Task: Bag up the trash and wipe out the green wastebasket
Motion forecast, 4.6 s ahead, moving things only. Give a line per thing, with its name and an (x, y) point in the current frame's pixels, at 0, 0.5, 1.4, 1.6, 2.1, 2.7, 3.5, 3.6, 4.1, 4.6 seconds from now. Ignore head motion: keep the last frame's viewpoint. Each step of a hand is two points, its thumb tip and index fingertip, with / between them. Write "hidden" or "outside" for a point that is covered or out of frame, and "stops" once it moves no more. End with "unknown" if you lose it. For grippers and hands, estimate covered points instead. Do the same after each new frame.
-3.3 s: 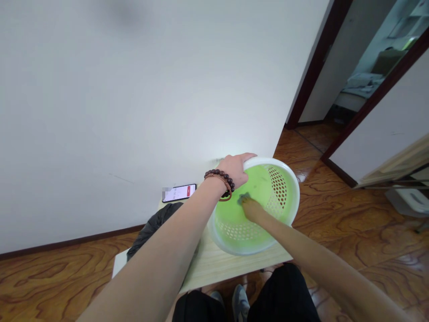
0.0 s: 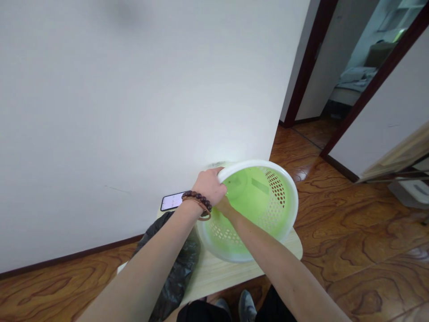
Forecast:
green wastebasket with white rim: (248, 210) (251, 210) (255, 209) (255, 209) (262, 228) (267, 282) (276, 308) (265, 301) outside outside
small grey wiping cloth: hidden hidden (230, 211) (236, 216) (253, 230) (257, 280) outside outside outside (242, 239)
left hand: (218, 186)/(226, 174) (222, 185)/(228, 176) (229, 188)/(234, 173) (225, 189)/(230, 173) (223, 210)/(229, 189) (217, 246)/(195, 231) outside/(198, 301) outside outside outside
right hand: (213, 202)/(209, 201) (219, 207)/(215, 206) (235, 214)/(229, 213) (224, 218)/(216, 216) (250, 249)/(248, 234) (268, 286)/(266, 279) outside outside outside (248, 246)/(242, 235)

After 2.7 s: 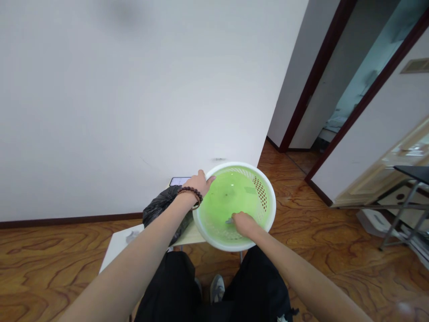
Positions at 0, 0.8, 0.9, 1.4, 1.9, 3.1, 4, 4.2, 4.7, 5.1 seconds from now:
green wastebasket with white rim: (235, 206) (236, 205) (232, 206) (222, 220) (237, 243) (244, 246) (242, 249) (242, 247) (244, 248) (246, 249)
small grey wiping cloth: (230, 221) (215, 227) (213, 230) (212, 244) (226, 200) (224, 206) (217, 222) (219, 223) (219, 221) (225, 222)
left hand: (215, 178)/(203, 178) (204, 207)/(201, 202) (201, 223)/(200, 217) (204, 260)/(199, 239) (197, 248)/(195, 241) (189, 245)/(201, 258) (192, 246)/(200, 260) (197, 245)/(205, 260) unknown
right hand: (235, 223)/(235, 223) (220, 257)/(212, 228) (219, 263)/(210, 232) (218, 246)/(211, 244) (228, 203)/(226, 199) (222, 214)/(218, 209) (222, 220)/(218, 221) (223, 223)/(219, 222) (219, 224)/(216, 223) (226, 225)/(223, 221)

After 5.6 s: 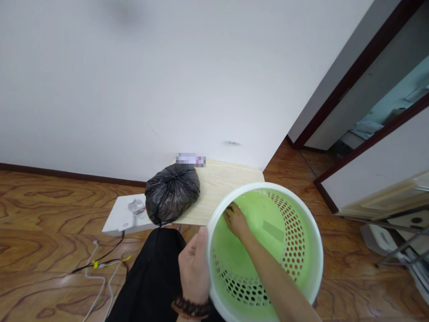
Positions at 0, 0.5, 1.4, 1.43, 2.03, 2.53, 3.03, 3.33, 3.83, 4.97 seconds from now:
green wastebasket with white rim: (264, 253) (264, 257) (263, 257) (263, 256) (262, 255) (260, 252) (261, 241) (254, 238) stops
small grey wiping cloth: (229, 209) (225, 219) (225, 221) (229, 215) (228, 213) (223, 230) (227, 215) (233, 197) (229, 201) (220, 210)
left hand: (206, 233)/(212, 250) (208, 235)/(213, 251) (206, 237)/(210, 255) (206, 236)/(210, 255) (207, 236)/(212, 253) (207, 234)/(211, 253) (209, 228)/(212, 249) (200, 228)/(207, 244) (199, 231)/(208, 239) (199, 229)/(209, 245)
right hand: (228, 214)/(225, 209) (224, 220)/(221, 214) (227, 221)/(223, 219) (230, 217)/(226, 215) (235, 211)/(231, 211) (225, 230)/(222, 231) (229, 212)/(224, 210) (236, 202)/(231, 199) (234, 203)/(230, 201) (224, 206)/(220, 204)

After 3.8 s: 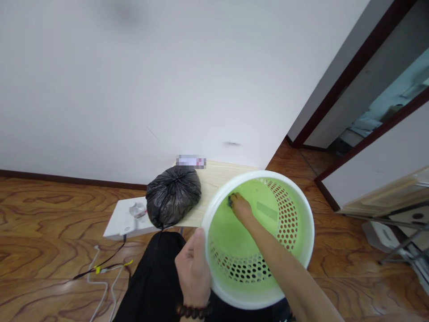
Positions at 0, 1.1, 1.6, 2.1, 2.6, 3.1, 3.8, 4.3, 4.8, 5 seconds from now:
green wastebasket with white rim: (257, 240) (257, 238) (258, 238) (256, 240) (253, 239) (255, 236) (252, 233) stops
small grey wiping cloth: (231, 201) (222, 210) (220, 209) (219, 209) (217, 208) (222, 203) (228, 198) (228, 199) (225, 200) (229, 200)
left hand: (202, 234)/(212, 241) (203, 231)/(213, 248) (203, 230)/(211, 250) (201, 230)/(208, 249) (197, 230)/(206, 243) (201, 232)/(208, 248) (198, 235)/(206, 249) (197, 237)/(206, 248) (194, 235)/(202, 250) (195, 235)/(205, 247)
right hand: (236, 203)/(232, 201) (226, 206)/(222, 204) (229, 197)/(226, 194) (220, 206)/(216, 206) (221, 204)/(217, 204) (219, 200)/(214, 199) (231, 201)/(227, 199) (228, 203)/(224, 200) (229, 198)/(225, 196) (233, 186)/(229, 184)

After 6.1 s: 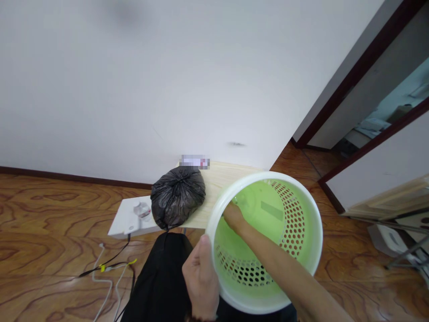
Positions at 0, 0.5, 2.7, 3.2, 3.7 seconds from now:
green wastebasket with white rim: (263, 241) (258, 231) (266, 204) (263, 171) (260, 165)
small grey wiping cloth: (225, 214) (230, 201) hidden (238, 180) (238, 176)
left hand: (208, 243)/(218, 241) (203, 237)/(213, 245) (268, 163)/(281, 151) (252, 140)/(260, 134) (257, 135)/(262, 127)
right hand: (229, 208)/(224, 207) (235, 202)/(230, 200) unknown

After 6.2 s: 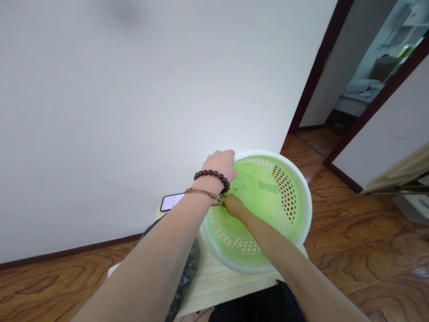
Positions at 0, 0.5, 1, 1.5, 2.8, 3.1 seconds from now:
green wastebasket with white rim: (257, 212) outside outside outside outside outside
small grey wiping cloth: (223, 199) hidden hidden hidden (248, 222) (246, 224)
left hand: (229, 169)/(231, 164) (240, 221)/(240, 212) (255, 252)/(251, 232) (254, 261)/(256, 237) (236, 264)/(234, 242) (230, 263)/(227, 242)
right hand: (226, 203)/(222, 203) (240, 230)/(230, 221) (249, 243)/(239, 235) (248, 246)/(239, 239) (248, 237)/(242, 229) (252, 237)/(244, 231)

